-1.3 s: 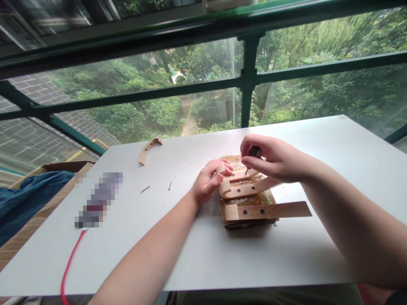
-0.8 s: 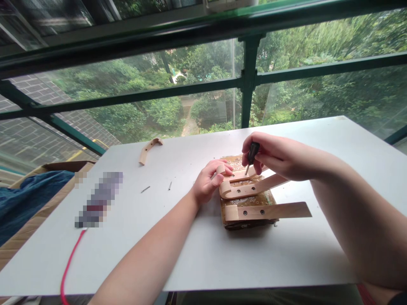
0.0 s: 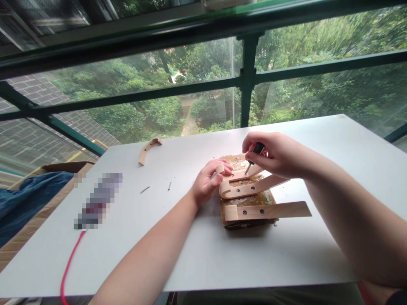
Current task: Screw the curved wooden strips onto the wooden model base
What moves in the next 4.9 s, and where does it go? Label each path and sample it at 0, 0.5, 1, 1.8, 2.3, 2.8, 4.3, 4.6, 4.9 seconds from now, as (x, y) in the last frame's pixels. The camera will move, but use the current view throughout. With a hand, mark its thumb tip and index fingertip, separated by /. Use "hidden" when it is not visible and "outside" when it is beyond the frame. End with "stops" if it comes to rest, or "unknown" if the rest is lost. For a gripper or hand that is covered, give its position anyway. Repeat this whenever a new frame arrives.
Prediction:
stubby black-handled screwdriver: (256, 152) (250, 157) (250, 156) (251, 156) (248, 155) (251, 155) (254, 154) stops
right hand: (249, 157)/(248, 157) (252, 167)/(242, 162) (249, 163)/(250, 158) (244, 163)/(238, 162) (252, 160)/(243, 160) (246, 164)/(257, 157) (252, 161)/(259, 157) (250, 161)/(261, 156) (249, 162)/(245, 161)

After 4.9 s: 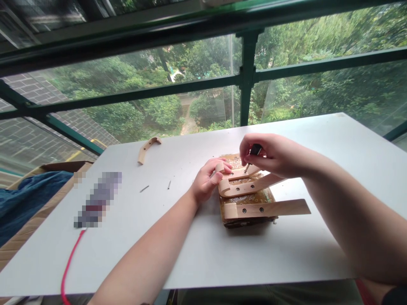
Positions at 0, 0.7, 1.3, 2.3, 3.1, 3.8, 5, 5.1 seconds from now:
right hand: (248, 160)/(245, 159) (245, 162)/(243, 159) (245, 160)/(238, 154) (245, 157)/(258, 154) (250, 158)/(248, 158) (244, 153)/(258, 152) (241, 162)/(254, 157) (241, 158)/(253, 155)

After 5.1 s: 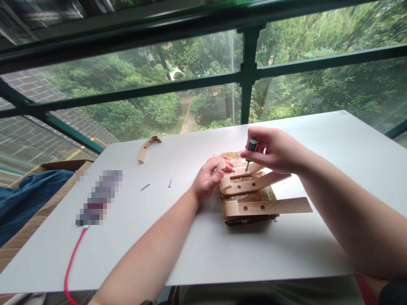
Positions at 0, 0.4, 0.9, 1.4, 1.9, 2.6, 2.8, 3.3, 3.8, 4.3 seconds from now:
right hand: (242, 156)/(255, 152) (251, 158)/(244, 156) (246, 161)/(251, 157) (249, 160)/(243, 158) (245, 158)/(256, 150) (252, 156)/(244, 155) (250, 158)/(247, 156) (244, 157)/(252, 152) (252, 156)/(244, 154) (244, 160)/(256, 151)

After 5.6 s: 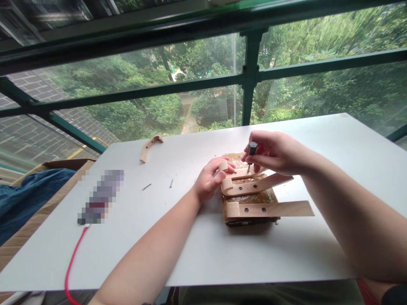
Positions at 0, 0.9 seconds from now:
stubby black-handled screwdriver: (252, 152) (259, 137)
right hand: (247, 162)/(252, 156) (252, 144)/(255, 140)

